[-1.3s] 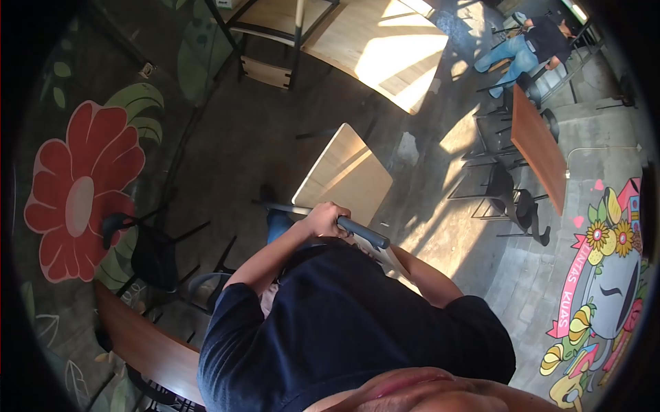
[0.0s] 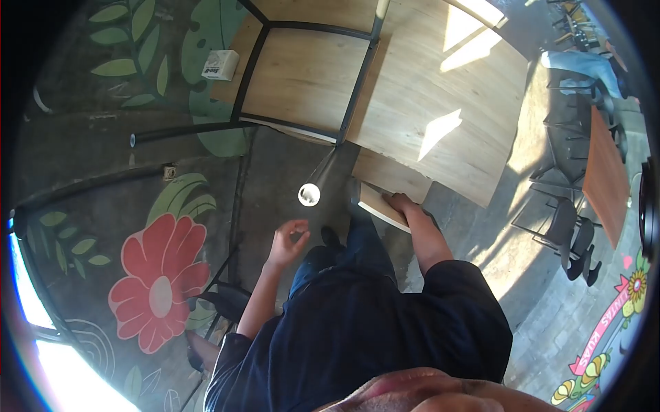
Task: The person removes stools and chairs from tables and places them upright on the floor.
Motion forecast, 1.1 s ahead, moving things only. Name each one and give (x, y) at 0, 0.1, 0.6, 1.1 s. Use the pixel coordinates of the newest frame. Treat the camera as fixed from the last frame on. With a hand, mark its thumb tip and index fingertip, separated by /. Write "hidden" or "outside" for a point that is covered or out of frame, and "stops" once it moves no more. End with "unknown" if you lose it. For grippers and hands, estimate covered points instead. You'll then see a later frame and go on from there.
left hand: (307, 234)/(303, 223) (315, 217)/(304, 198) (343, 170)/(340, 160) (344, 172)/(341, 167)
right hand: (383, 195)/(393, 202) (386, 190)/(395, 197) (394, 180)/(397, 181) (351, 263)/(353, 263)

